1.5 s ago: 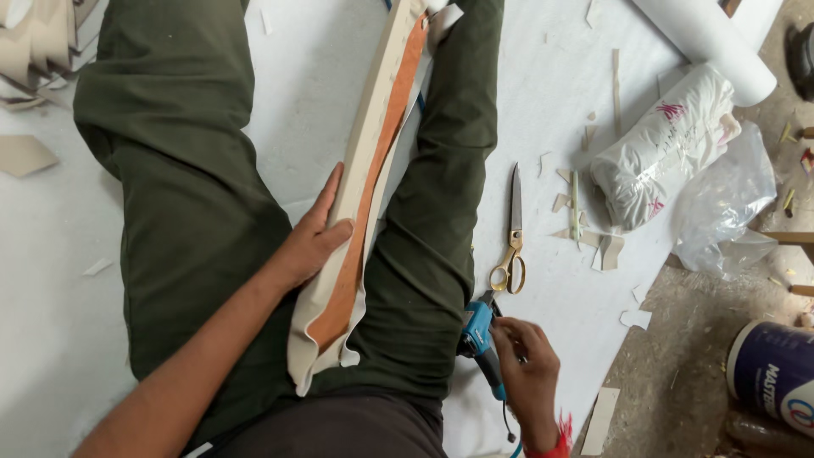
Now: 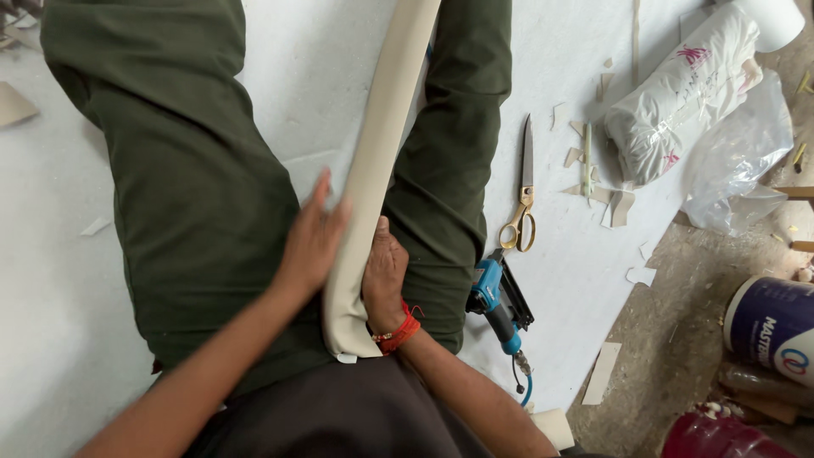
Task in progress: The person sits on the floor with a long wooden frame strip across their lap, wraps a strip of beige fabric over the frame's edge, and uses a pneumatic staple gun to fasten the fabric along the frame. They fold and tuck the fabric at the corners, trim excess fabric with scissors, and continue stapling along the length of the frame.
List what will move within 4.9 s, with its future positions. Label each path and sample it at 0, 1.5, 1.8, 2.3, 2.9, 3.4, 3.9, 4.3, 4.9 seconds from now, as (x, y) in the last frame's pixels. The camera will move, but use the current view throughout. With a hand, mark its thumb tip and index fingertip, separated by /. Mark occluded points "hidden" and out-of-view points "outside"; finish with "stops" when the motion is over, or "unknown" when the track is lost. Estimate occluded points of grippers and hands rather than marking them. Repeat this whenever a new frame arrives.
wooden frame strip wrapped in beige fabric: (375, 153) (362, 160) (360, 157) (361, 151) (362, 149) (359, 149) (357, 141) (357, 152) (365, 185)
blue pneumatic staple gun: (496, 300) (496, 300) (496, 300) (496, 300) (496, 300) (496, 300) (496, 300) (492, 287) (552, 278)
left hand: (350, 192)/(327, 154) (362, 235)/(347, 177) (348, 154)/(331, 125) (383, 189)/(319, 122) (385, 149)/(345, 88) (348, 263)/(337, 203) (342, 252)/(340, 188) (322, 240)/(321, 174) (339, 262)/(336, 194)
right hand: (385, 223)/(358, 244) (369, 226)/(349, 239) (367, 214)/(348, 235) (367, 213)/(349, 232) (367, 213)/(347, 232) (364, 216)/(342, 233) (352, 214)/(334, 233) (478, 299)/(509, 279) (526, 304)/(529, 298)

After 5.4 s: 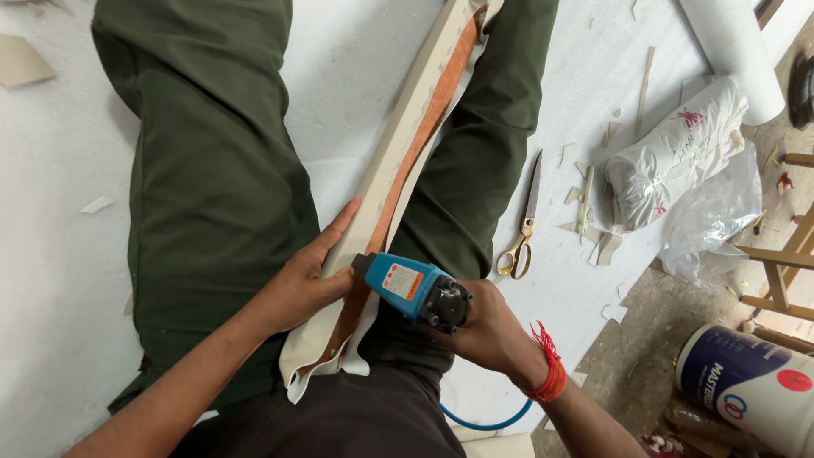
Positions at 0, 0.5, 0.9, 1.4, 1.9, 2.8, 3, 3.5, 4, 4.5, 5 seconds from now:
wooden frame strip wrapped in beige fabric: (388, 193) (387, 194) (388, 190) (382, 192) (370, 123) (344, 135) (339, 143) (335, 149) (321, 146) (325, 151) (330, 141)
blue pneumatic staple gun: (413, 291) (432, 274) (421, 256) (538, 288) (494, 311) (478, 319) stops
left hand: (352, 273)/(356, 199) (348, 279)/(355, 204) (348, 281)/(354, 205) (341, 267)/(351, 188) (322, 191)/(338, 104) (235, 197)/(274, 177) (216, 274)/(247, 246) (262, 280)/(261, 259) (315, 311)/(249, 247) (274, 296)/(233, 257) (285, 274)/(254, 220)
right hand: (415, 328)/(423, 313) (432, 313)/(432, 295) (426, 293)/(435, 293) (511, 313)/(519, 312) (471, 326)/(521, 306) (293, 309)/(296, 291) (294, 351)/(299, 325) (306, 235)/(309, 281) (299, 237)/(288, 283) (283, 241)/(288, 273) (272, 252)/(296, 279)

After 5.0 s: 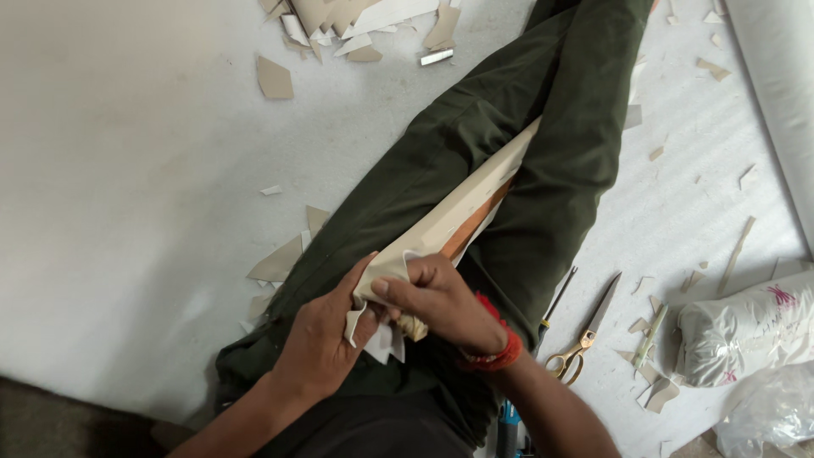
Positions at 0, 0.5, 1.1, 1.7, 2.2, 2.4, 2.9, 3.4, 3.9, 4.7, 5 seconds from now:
blue pneumatic staple gun: (511, 420) (511, 420) (511, 420) (511, 420) (511, 420) (511, 420) (511, 420) (543, 421) (454, 392) (438, 371) (505, 366)
left hand: (379, 305)/(371, 250) (384, 324)/(379, 259) (380, 327)/(381, 270) (377, 330)/(380, 283) (384, 323)/(382, 283) (386, 319)/(388, 284) (385, 318)/(390, 287) (382, 320)/(389, 288) (382, 319)/(389, 286) (383, 324)/(388, 278) (385, 327)/(378, 260)
right hand: (381, 283)/(387, 313) (387, 315)/(382, 327) (392, 322)/(383, 324) (390, 323)/(382, 321) (387, 326)/(378, 321) (388, 327)/(383, 326) (542, 406)/(560, 400) (520, 430)/(552, 414) (449, 447)/(457, 416) (423, 412)/(434, 392) (476, 397)/(480, 378)

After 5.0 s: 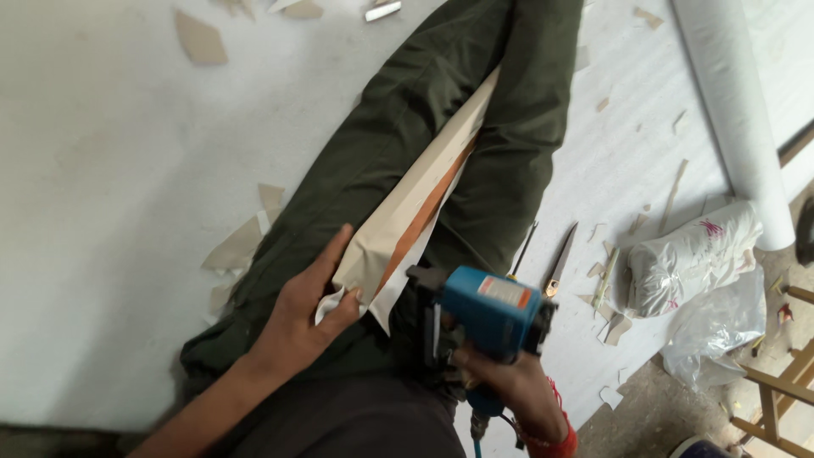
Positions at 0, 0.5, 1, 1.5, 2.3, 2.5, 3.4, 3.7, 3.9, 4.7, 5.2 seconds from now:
blue pneumatic staple gun: (483, 318) (499, 292) (499, 292) (499, 292) (499, 292) (499, 292) (488, 311) (461, 316) (448, 316) (495, 296) (506, 276)
left hand: (360, 296)/(345, 230) (359, 289)/(358, 221) (359, 292)/(361, 224) (361, 297)/(359, 239) (354, 303)/(375, 270) (355, 305)/(375, 270) (357, 302)/(382, 272) (360, 303)/(383, 275) (357, 300)/(368, 283) (360, 298)/(370, 265) (358, 289)/(375, 209)
right hand: (458, 352)/(460, 334) (531, 311)/(541, 305) (376, 269)/(376, 277) (379, 278)/(382, 294) (374, 285)/(376, 292) (371, 283)/(375, 290) (468, 352)/(474, 335) (445, 364)/(449, 350) (440, 367)/(436, 336) (476, 318)/(464, 305) (426, 313)/(420, 291)

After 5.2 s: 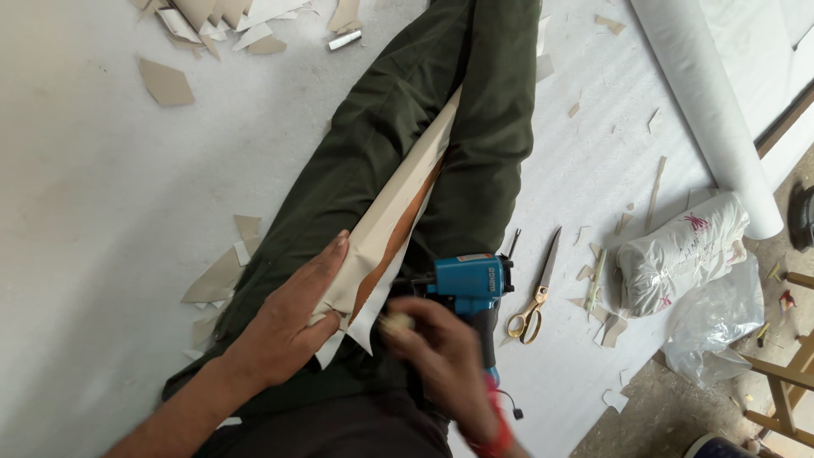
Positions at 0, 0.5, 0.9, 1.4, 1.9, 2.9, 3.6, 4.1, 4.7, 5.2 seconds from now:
blue pneumatic staple gun: (468, 288) (468, 288) (468, 288) (468, 288) (468, 288) (461, 294) (450, 316) (416, 311) (459, 296) (446, 290)
left hand: (331, 316)/(341, 235) (331, 319)/(345, 238) (330, 316)/(336, 236) (336, 316)/(343, 223) (332, 312)/(352, 225) (346, 317)/(368, 279) (338, 319)/(365, 281) (342, 322)/(345, 310) (344, 317)/(341, 273) (340, 313)/(347, 216)
right hand: (403, 334)/(398, 312) (361, 279)/(356, 292) (361, 281)/(358, 296) (361, 281)/(357, 296) (355, 287)/(355, 298) (468, 316)/(502, 292) (447, 374)/(445, 363) (420, 370)/(422, 344) (447, 340)/(445, 316) (422, 334)/(423, 316)

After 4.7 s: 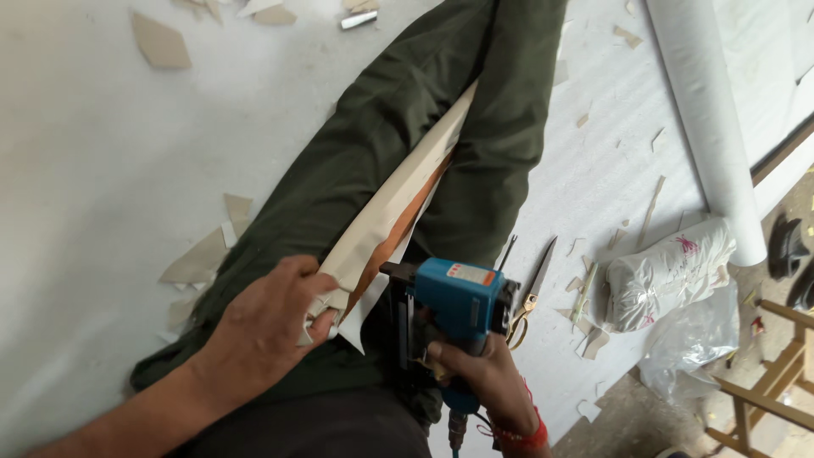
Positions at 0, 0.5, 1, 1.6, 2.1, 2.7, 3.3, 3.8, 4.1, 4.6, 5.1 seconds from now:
blue pneumatic staple gun: (453, 307) (431, 301) (426, 300) (424, 303) (425, 302) (437, 274) (432, 269) (436, 281) (453, 271) (426, 288) (429, 307)
left hand: (330, 316)/(332, 270) (327, 311)/(343, 210) (336, 292)/(346, 212) (379, 194)/(395, 156) (369, 230)/(388, 187) (371, 249)/(378, 182) (361, 259)/(367, 179) (365, 261)/(357, 182) (359, 258)/(357, 198) (354, 271)/(358, 201) (363, 278)/(337, 192)
right hand: (434, 347)/(433, 320) (409, 339)/(411, 319) (405, 341)/(415, 341) (404, 342)/(409, 335) (405, 344)/(410, 335) (423, 322)/(421, 295) (423, 315)/(422, 292) (427, 329)/(429, 293) (433, 318)/(436, 296) (414, 335)/(415, 290) (420, 353)/(424, 307)

